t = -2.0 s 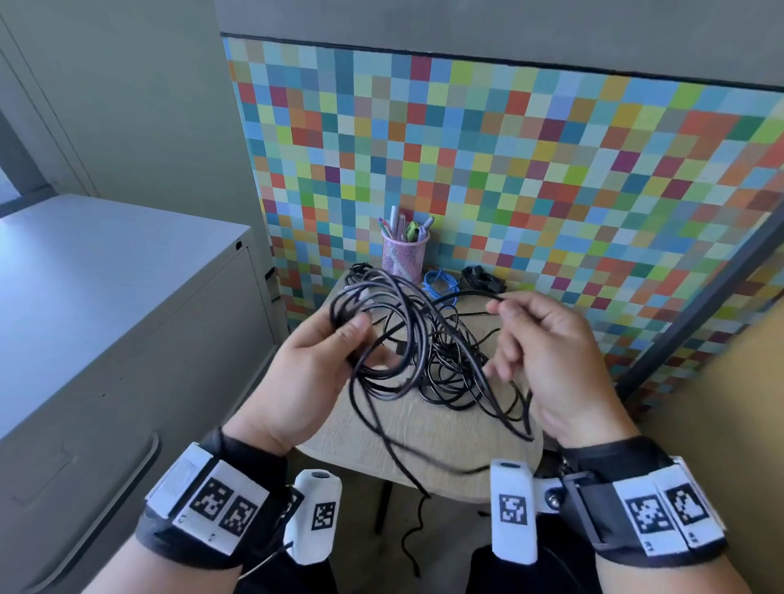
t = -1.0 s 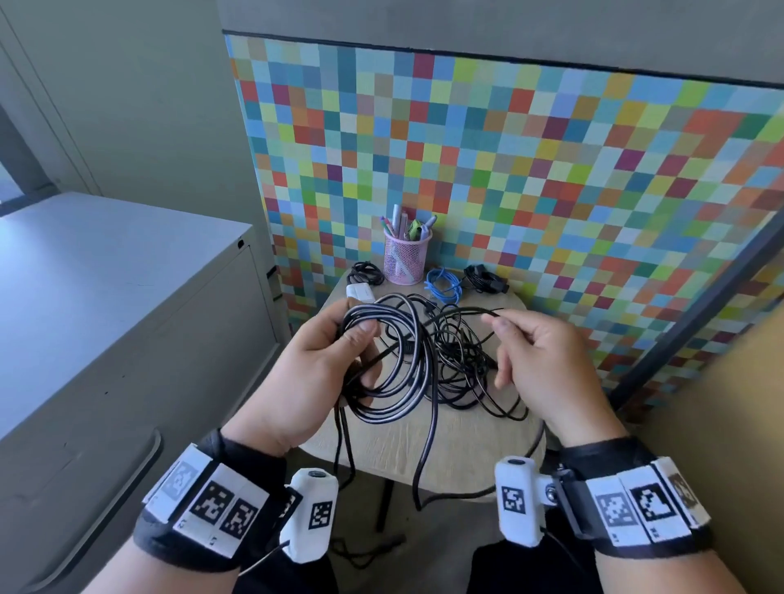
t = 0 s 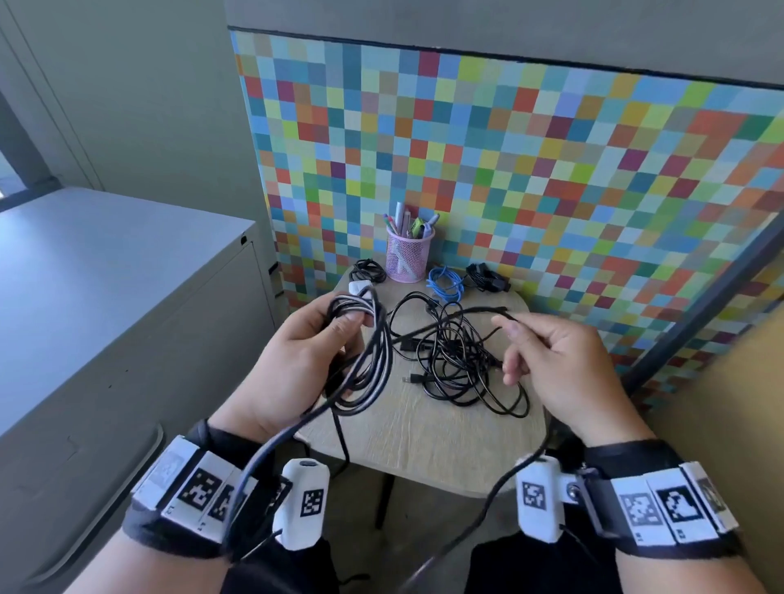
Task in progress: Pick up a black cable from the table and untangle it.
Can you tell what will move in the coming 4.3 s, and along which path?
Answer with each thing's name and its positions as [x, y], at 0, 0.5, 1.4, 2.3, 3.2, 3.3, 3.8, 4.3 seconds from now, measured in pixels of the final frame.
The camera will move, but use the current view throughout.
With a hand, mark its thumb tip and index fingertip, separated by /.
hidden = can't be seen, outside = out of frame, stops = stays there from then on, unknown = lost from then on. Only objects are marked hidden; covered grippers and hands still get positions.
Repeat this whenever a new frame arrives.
long black cable with barrel plug: [377, 355] [414, 369] [438, 380] [433, 381] [416, 454] [414, 467] [427, 440] [441, 350]
left hand: [364, 314]/[365, 335] [386, 325]/[391, 343] [400, 337]/[405, 352] [415, 347]/[424, 323] [403, 357]/[410, 352] [409, 354]/[418, 348] [392, 350]/[392, 341] [376, 349]/[348, 385]
right hand: [505, 324]/[487, 321] [427, 361]/[419, 310] [418, 365]/[401, 367] [454, 350]/[437, 328] [469, 407]/[447, 365] [427, 435]/[414, 417] [411, 505]/[399, 479] [513, 356]/[490, 369]

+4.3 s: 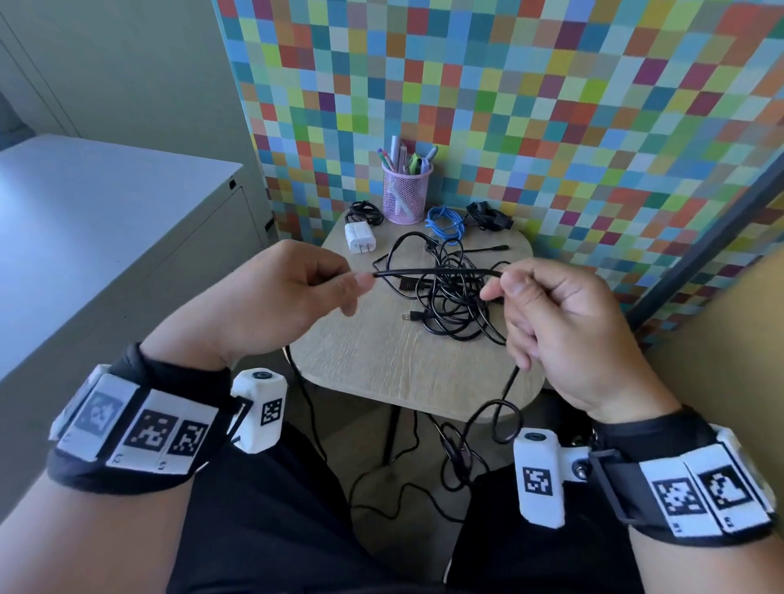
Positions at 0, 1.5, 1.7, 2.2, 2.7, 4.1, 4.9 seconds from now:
long black cable with barrel plug: [439, 272] [463, 202] [421, 238] [437, 239] [453, 267] [462, 310] [400, 248]
left hand: [371, 272]/[344, 312] [368, 239]/[325, 294] [314, 229]/[298, 280] [330, 241]/[296, 295] [380, 271]/[329, 325] [419, 295]/[415, 364] [398, 263]/[441, 262]
right hand: [513, 277]/[489, 291] [522, 229]/[494, 243] [516, 275]/[496, 254] [536, 260]/[510, 260] [524, 248]/[508, 264] [441, 318]/[437, 309] [435, 287]/[410, 285]

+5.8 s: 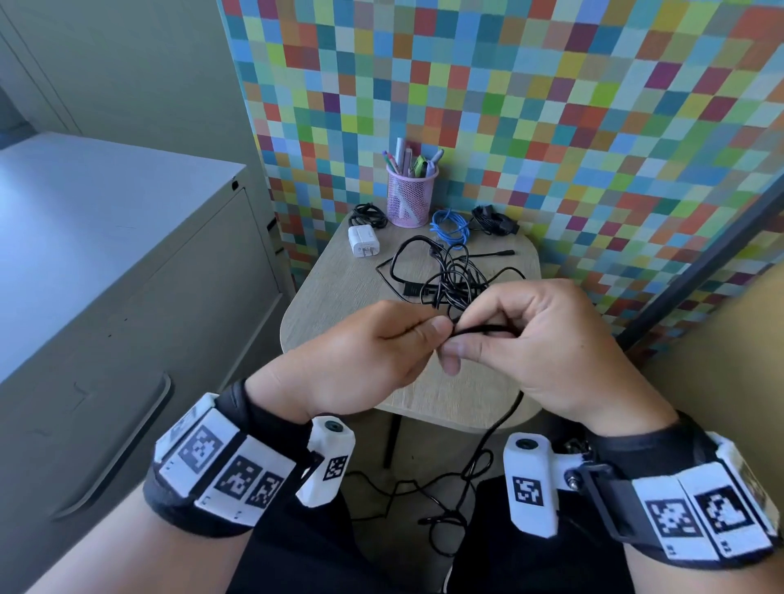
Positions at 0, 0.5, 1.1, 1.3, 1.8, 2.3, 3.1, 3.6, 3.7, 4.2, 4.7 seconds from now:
long black cable with barrel plug: [466, 329] [409, 325] [429, 290] [444, 355] [444, 345] [426, 299] [439, 341] [415, 316] [409, 287] [393, 277] [403, 264]
left hand: [441, 319]/[432, 371] [424, 281]/[448, 299] [434, 305]/[419, 316] [426, 328]/[413, 345] [424, 312]/[436, 349] [397, 262]/[414, 281] [428, 320]/[409, 340] [403, 321]/[408, 333] [388, 289]/[392, 300] [396, 289]/[374, 310] [336, 229]/[341, 261]
right hand: [442, 344]/[461, 343] [435, 295]/[416, 315] [406, 373]/[408, 393] [435, 363]/[430, 368] [450, 304]/[442, 344] [428, 305]/[409, 329] [450, 361]/[437, 366] [476, 312]/[469, 323] [479, 307]/[470, 323] [494, 301]/[472, 309] [442, 368]/[439, 383]

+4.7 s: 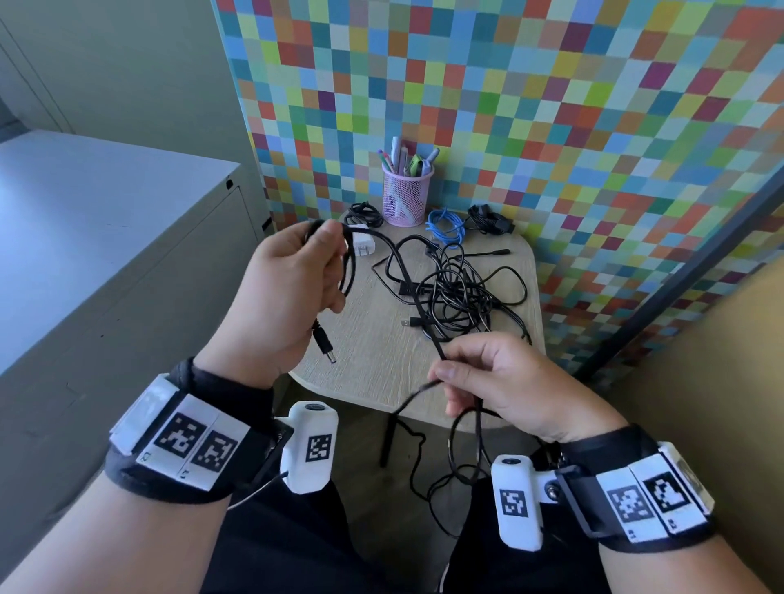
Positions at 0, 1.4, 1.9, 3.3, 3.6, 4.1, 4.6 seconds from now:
long black cable with barrel plug: [398, 263] [402, 300] [402, 288] [422, 309] [419, 310] [373, 290] [373, 267]
left hand: [331, 227]/[335, 259] [369, 280]/[330, 304] [371, 286]/[352, 317] [418, 311]/[402, 393] [413, 313]/[403, 384] [305, 233]/[316, 280] [318, 222]/[315, 274]
right hand: [437, 367]/[434, 382] [474, 323]/[456, 303] [496, 311]/[464, 282] [399, 321]/[452, 268] [404, 330]/[456, 264] [407, 355]/[406, 335] [400, 323]/[385, 327]

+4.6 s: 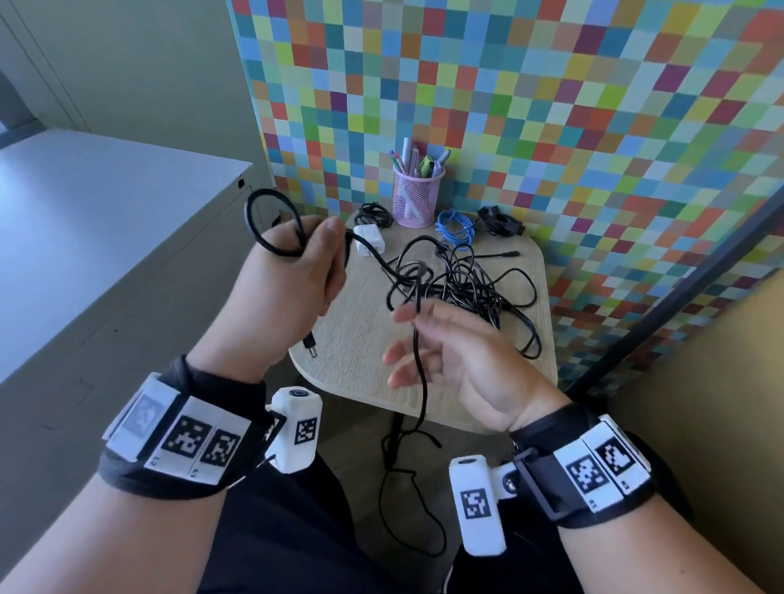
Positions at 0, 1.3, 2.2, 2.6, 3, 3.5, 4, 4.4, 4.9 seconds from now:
long black cable with barrel plug: [386, 267] [364, 251] [373, 265] [408, 287] [407, 293] [414, 293] [348, 253] [346, 257] [377, 248]
left hand: [332, 221]/[328, 273] [282, 176]/[302, 217] [305, 203]/[326, 237] [370, 220]/[374, 269] [439, 303]/[428, 338] [422, 308]/[419, 333] [267, 202]/[275, 220] [264, 183]/[265, 214] [352, 232]/[331, 260]
right hand: [412, 323]/[396, 327] [419, 328]/[397, 350] [437, 323]/[427, 306] [442, 300]/[422, 331] [430, 329]/[409, 337] [433, 306]/[415, 325] [445, 350]/[421, 375] [406, 381]/[395, 363] [425, 337]/[447, 292]

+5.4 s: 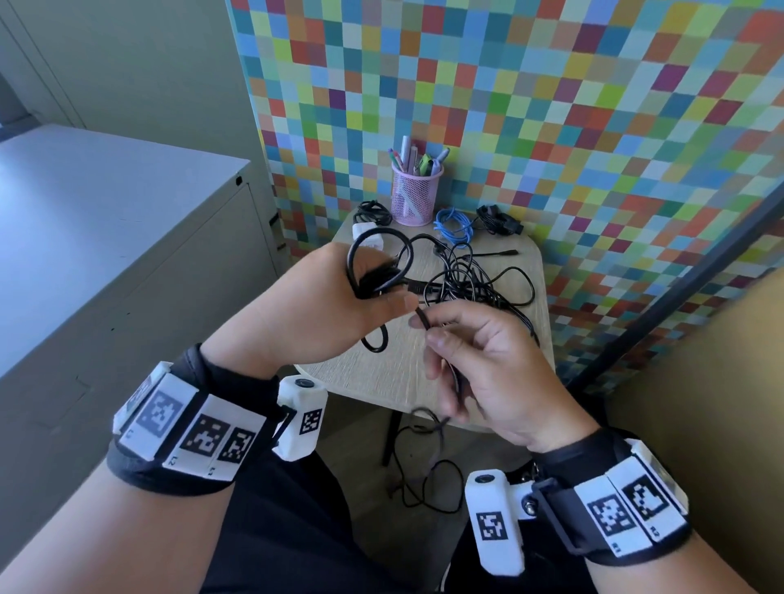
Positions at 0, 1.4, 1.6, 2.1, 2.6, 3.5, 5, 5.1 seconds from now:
long black cable with barrel plug: [386, 279] [383, 292] [373, 301] [379, 270] [397, 255] [380, 266] [415, 298] [415, 301]
left hand: [413, 295]/[374, 309] [415, 311]/[383, 302] [374, 306]/[341, 313] [350, 275]/[332, 309] [384, 261]/[387, 291] [397, 282]/[399, 313] [423, 315]/[416, 322] [418, 321]/[407, 330]
right hand: [430, 334]/[414, 327] [427, 333]/[419, 332] [450, 332]/[440, 337] [464, 339]/[450, 351] [384, 366]/[366, 389] [407, 299]/[381, 302] [382, 376]/[399, 403] [391, 379]/[403, 403]

